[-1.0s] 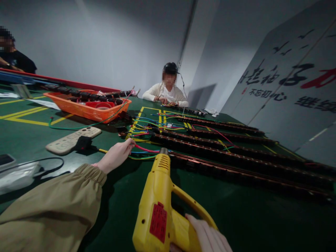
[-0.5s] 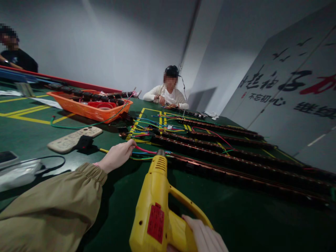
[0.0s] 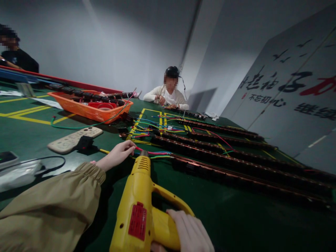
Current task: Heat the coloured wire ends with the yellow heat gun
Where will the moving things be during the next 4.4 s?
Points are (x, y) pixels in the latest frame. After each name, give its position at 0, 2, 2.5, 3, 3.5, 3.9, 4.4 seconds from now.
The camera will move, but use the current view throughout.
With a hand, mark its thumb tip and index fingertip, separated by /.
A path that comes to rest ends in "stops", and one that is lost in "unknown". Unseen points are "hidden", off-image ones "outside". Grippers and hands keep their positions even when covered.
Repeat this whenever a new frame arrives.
yellow heat gun: (139, 209) hidden (133, 209) (135, 206) (154, 207) (173, 210) (166, 204)
bunch of coloured wires: (153, 154) (144, 153) (148, 155) (147, 153) (141, 151) (144, 153) (144, 153)

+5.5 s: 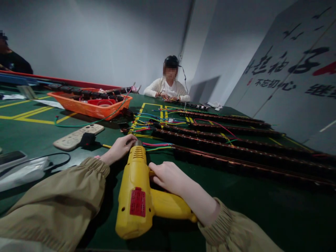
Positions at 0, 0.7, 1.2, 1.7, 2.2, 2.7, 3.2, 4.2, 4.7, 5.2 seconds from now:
yellow heat gun: (138, 192) (172, 190) (167, 190) (141, 189) (133, 192) (145, 193) (169, 193) (137, 193) (131, 193) (156, 191)
right hand: (153, 176)/(151, 171) (182, 177)/(179, 175) (180, 177)/(177, 176) (159, 176)/(157, 172) (150, 178)/(151, 173) (161, 180)/(160, 176) (182, 180)/(180, 179) (155, 179)/(154, 174) (150, 178)/(149, 174) (170, 180)/(168, 177)

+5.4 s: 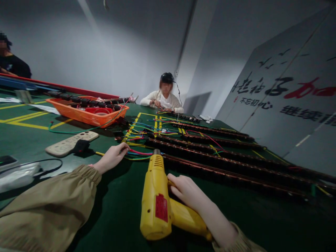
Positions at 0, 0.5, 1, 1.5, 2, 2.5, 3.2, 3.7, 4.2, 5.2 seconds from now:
yellow heat gun: (158, 198) (161, 200) (139, 201) (126, 200) (147, 200) (160, 199) (132, 197) (129, 198) (151, 201) (141, 204)
bunch of coloured wires: (141, 154) (142, 155) (148, 154) (145, 155) (138, 154) (140, 155) (147, 155) (147, 155) (138, 154) (148, 155)
right hand: (170, 186)/(169, 186) (172, 187)/(170, 187) (154, 187)/(153, 185) (142, 187)/(144, 183) (159, 188)/(157, 185) (171, 187)/(168, 185) (148, 185)/(147, 181) (146, 184)/(146, 181) (163, 187)/(162, 186) (154, 189)/(152, 186)

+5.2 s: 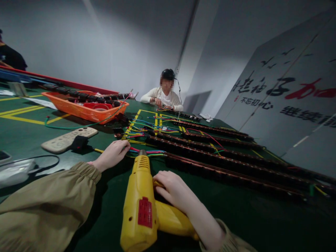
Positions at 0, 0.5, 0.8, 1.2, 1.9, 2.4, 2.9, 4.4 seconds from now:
yellow heat gun: (143, 203) (125, 201) (127, 202) (145, 201) (163, 199) (163, 198) (163, 199) (125, 194)
bunch of coloured wires: (149, 153) (147, 153) (145, 152) (137, 152) (141, 153) (140, 153) (140, 153) (146, 151)
left hand: (130, 147)/(129, 149) (130, 146)/(129, 149) (130, 147)/(129, 150) (129, 147)/(128, 150) (129, 149)/(128, 152) (128, 150)/(123, 152) (128, 144)/(123, 147) (128, 140)/(126, 142)
right hand: (157, 188)/(154, 184) (142, 187)/(144, 184) (142, 187)/(143, 184) (157, 186)/(156, 184) (173, 183)/(172, 185) (172, 183)/(172, 186) (172, 184)/(173, 187) (142, 180)/(145, 181)

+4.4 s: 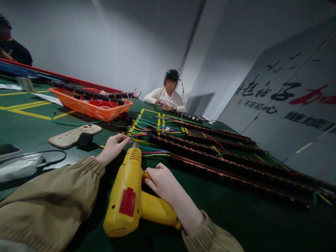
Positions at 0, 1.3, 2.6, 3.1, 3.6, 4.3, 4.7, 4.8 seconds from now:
yellow heat gun: (128, 193) (164, 194) (138, 193) (132, 194) (133, 196) (166, 200) stops
bunch of coloured wires: (149, 150) (142, 151) (150, 152) (148, 153) (147, 154) (141, 154) stops
left hand: (132, 139)/(130, 141) (131, 141)/(130, 141) (132, 140)/(130, 147) stops
right hand: (145, 179)/(148, 181) (174, 181)/(175, 184) (151, 180)/(154, 180) (146, 180)/(149, 179) (147, 181)/(150, 180) (174, 183)/(175, 186) stops

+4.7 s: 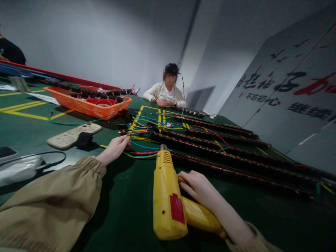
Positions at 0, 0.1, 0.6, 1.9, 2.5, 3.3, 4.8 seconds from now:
yellow heat gun: (171, 197) (170, 196) (145, 193) (153, 192) (171, 194) (141, 192) (170, 191)
bunch of coloured wires: (143, 151) (144, 151) (153, 150) (141, 149) (145, 150) (153, 149) (144, 149)
right hand: (180, 181)/(180, 184) (179, 181)/(179, 183) (159, 180)/(161, 179) (165, 179)/(168, 180) (181, 179)/(181, 182) (156, 179)/(159, 178) (181, 179)/(181, 180)

